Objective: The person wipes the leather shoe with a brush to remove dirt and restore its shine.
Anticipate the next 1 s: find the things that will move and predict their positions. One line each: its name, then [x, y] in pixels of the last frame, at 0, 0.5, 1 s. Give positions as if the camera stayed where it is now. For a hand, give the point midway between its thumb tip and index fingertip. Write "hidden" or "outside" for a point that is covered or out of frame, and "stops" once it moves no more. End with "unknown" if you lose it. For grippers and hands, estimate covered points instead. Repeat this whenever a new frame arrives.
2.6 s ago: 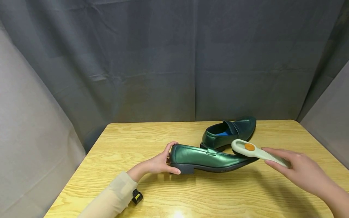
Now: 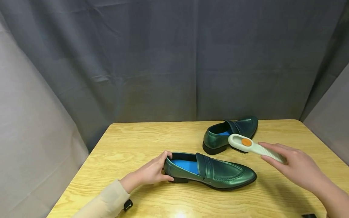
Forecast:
left hand: [178, 166] [177, 166] [183, 158]

